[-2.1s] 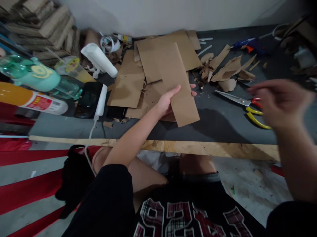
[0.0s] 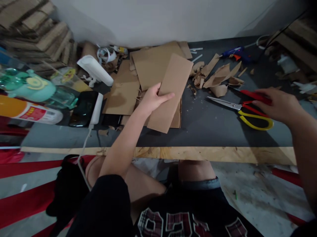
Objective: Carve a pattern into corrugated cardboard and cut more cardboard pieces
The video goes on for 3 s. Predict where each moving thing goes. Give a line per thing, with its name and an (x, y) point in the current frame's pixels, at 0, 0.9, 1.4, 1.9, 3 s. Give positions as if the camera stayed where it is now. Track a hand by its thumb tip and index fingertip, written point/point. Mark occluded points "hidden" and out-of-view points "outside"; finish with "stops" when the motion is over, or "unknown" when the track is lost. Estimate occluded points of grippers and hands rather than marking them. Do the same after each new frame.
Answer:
narrow rectangular cardboard strip: (170, 93) (186, 96) (190, 127) (195, 127) (196, 129)
red utility knife: (254, 96) (229, 95) (208, 112) (204, 109) (197, 106)
large flat cardboard sheet: (151, 109) (151, 109) (155, 103) (154, 99) (156, 98)
left hand: (174, 94)/(171, 86) (183, 105)/(181, 98) (172, 124)/(174, 111) (173, 118)/(174, 106) (176, 116)/(181, 110)
right hand: (252, 101)/(255, 92) (208, 101)/(211, 96) (198, 118)/(203, 118) (201, 114)/(208, 118) (191, 120)/(190, 98)

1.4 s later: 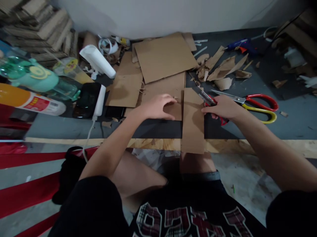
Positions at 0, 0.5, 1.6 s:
red utility knife: (212, 103) (208, 101) (201, 98)
left hand: (175, 117)/(176, 104) (176, 111)/(177, 99) (179, 109)/(184, 103)
right hand: (201, 111)/(206, 111) (204, 108)/(211, 111) (194, 114)/(193, 91)

